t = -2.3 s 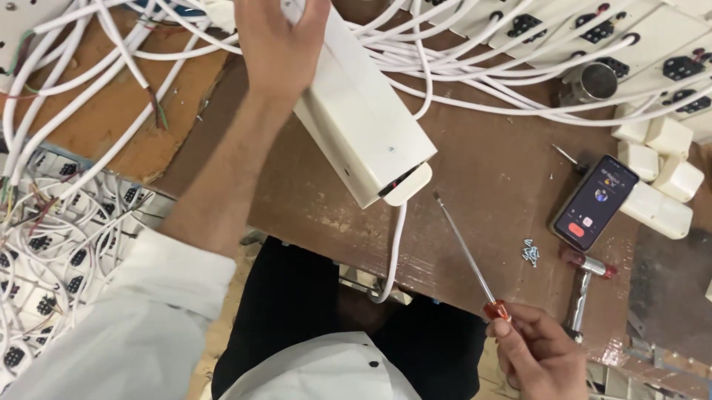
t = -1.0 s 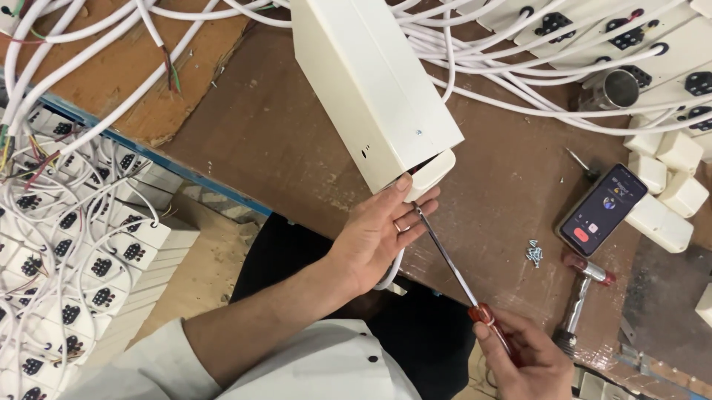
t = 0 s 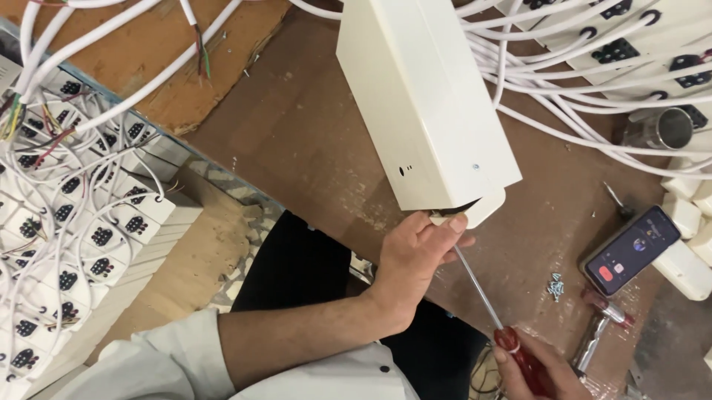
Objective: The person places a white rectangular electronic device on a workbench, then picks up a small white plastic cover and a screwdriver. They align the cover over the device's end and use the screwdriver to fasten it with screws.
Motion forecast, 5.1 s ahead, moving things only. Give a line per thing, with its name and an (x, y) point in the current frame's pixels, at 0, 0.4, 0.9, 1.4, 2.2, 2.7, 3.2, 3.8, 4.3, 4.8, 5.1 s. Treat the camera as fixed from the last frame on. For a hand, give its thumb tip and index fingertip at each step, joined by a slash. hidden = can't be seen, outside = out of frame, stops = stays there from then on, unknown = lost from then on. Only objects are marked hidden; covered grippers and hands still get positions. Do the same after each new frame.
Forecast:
small white plastic cover: (481, 209) (481, 210) (477, 203) (473, 206) (473, 210) (467, 206) (467, 206) (453, 198) (447, 191) stops
red-handled screwdriver: (493, 316) (492, 315) (479, 320) (490, 313) (477, 311) (476, 310) (478, 315) (490, 328) (504, 326) (492, 333) (487, 325)
left hand: (456, 220)/(460, 216) (459, 223)/(461, 217) (456, 219)/(464, 217) (436, 223)/(456, 217) (428, 218)/(446, 219) (425, 215)/(444, 219) (431, 217)/(447, 219) (431, 214)/(444, 219) (430, 222)/(434, 213) stops
right hand: (501, 348)/(509, 330) (503, 347)/(510, 333) (510, 336)/(481, 338) (500, 348)/(508, 327) (479, 345)/(490, 326) (481, 346)/(492, 325) (499, 357)/(507, 337) (507, 373)/(520, 350) (514, 369)/(519, 344) (509, 375)/(516, 348) (502, 366)/(509, 338)

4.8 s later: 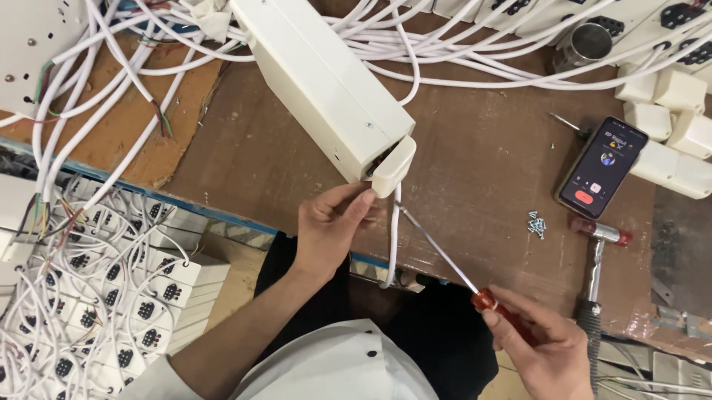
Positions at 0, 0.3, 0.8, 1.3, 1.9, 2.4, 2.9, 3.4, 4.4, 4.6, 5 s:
red-handled screwdriver: (467, 281) (458, 274) (465, 270) (463, 270) (467, 264) (472, 270) (463, 267) (460, 266) (483, 273) (482, 273) (473, 271)
left hand: (368, 197)/(372, 184) (365, 196)/(371, 185) (365, 197)/(371, 186) (365, 197)/(371, 186) (363, 198)/(370, 187) (362, 199)/(369, 187) (362, 198)/(370, 187) (363, 199)/(371, 188) (361, 187)/(380, 192) (361, 186)/(383, 192) (366, 188)/(388, 190)
right hand: (492, 315)/(495, 289) (480, 307)/(483, 280) (505, 291)/(497, 277) (502, 292)/(490, 279) (483, 298)/(501, 267) (501, 300)/(502, 280) (489, 294)/(489, 274) (487, 293)/(489, 274) (511, 301)/(507, 285) (511, 302)/(508, 288) (505, 303)/(501, 287)

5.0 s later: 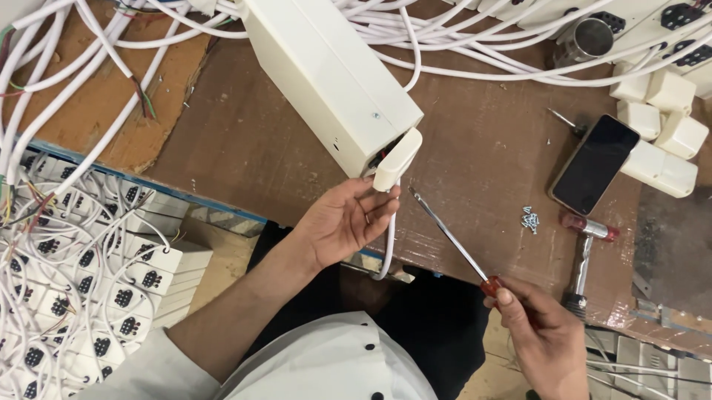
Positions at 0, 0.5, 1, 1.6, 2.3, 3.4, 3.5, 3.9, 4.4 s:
small white plastic cover: (398, 159) (395, 153) (387, 153) (385, 154) (384, 150) (372, 151) (373, 151) (372, 142) (372, 142)
red-handled screwdriver: (473, 264) (472, 190) (451, 163) (447, 200) (449, 253) (445, 247) (443, 247) (438, 261) (435, 253)
left hand: (370, 178)/(391, 181) (368, 177)/(391, 173) (365, 174)/(386, 175) (362, 179)/(382, 178) (366, 184)/(380, 175) (363, 180)/(378, 178) (363, 180)/(379, 179) (388, 199)/(400, 199) (388, 195)/(397, 198)
right hand: (504, 296)/(500, 280) (413, 224)/(429, 238) (393, 191)/(409, 196) (434, 234)/(440, 235) (455, 285)/(466, 262) (456, 280)/(464, 263) (458, 281)/(465, 263) (464, 270)/(441, 282) (451, 286)/(461, 264)

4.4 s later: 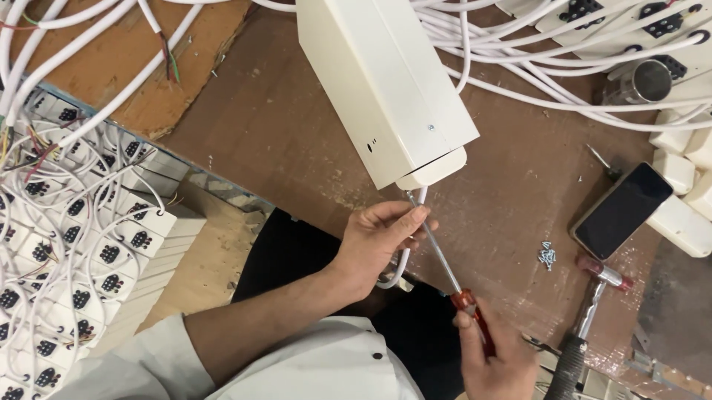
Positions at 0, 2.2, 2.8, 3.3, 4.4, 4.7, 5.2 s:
red-handled screwdriver: (453, 279) (445, 283) (439, 284) (475, 281) (497, 262) (504, 263) (509, 267)
left hand: (419, 215)/(426, 218) (411, 210)/(418, 212) (406, 200)/(416, 203) (440, 202)/(452, 202) (460, 189)/(474, 189) stops
right hand: (464, 317)/(479, 296) (464, 326)/(469, 312) (457, 321)/(445, 312) (479, 333)/(507, 317) (517, 309)/(515, 297) (518, 306)/(517, 291) (536, 313)/(524, 299)

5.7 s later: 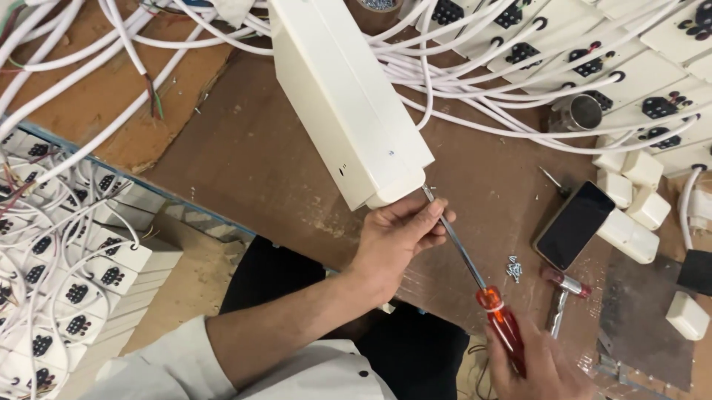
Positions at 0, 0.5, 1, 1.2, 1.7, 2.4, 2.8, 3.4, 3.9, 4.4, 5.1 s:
red-handled screwdriver: (478, 280) (476, 277) (475, 275) (474, 274) (473, 273) (471, 272) (469, 270) (495, 287) (429, 306) (423, 299) (427, 296)
left hand: (434, 209)/(442, 208) (435, 206)/(442, 209) (433, 203)/(441, 206) (435, 202)/(443, 204) (430, 201)/(437, 203) (431, 203)/(438, 204) (429, 203)/(436, 203) (424, 218)/(435, 216) (380, 230)/(396, 229) (378, 218)/(393, 217) (379, 219)/(393, 219)
right hand: (502, 321)/(512, 311) (491, 325)/(514, 307) (493, 321)/(503, 306) (504, 315)/(493, 305) (489, 316)/(508, 295) (508, 305)/(507, 304) (484, 320)/(501, 299) (509, 344)/(512, 318) (445, 351)/(454, 334) (431, 344)/(454, 326) (443, 348)/(462, 323)

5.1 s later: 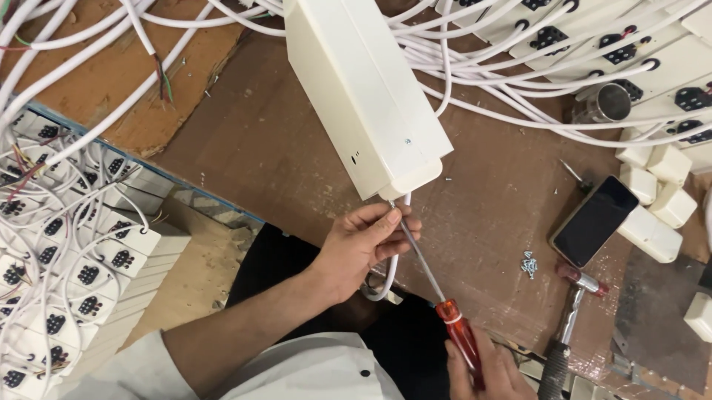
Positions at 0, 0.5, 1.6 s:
right hand: (455, 347)/(475, 322) (464, 332)/(448, 325) (465, 336)/(442, 344)

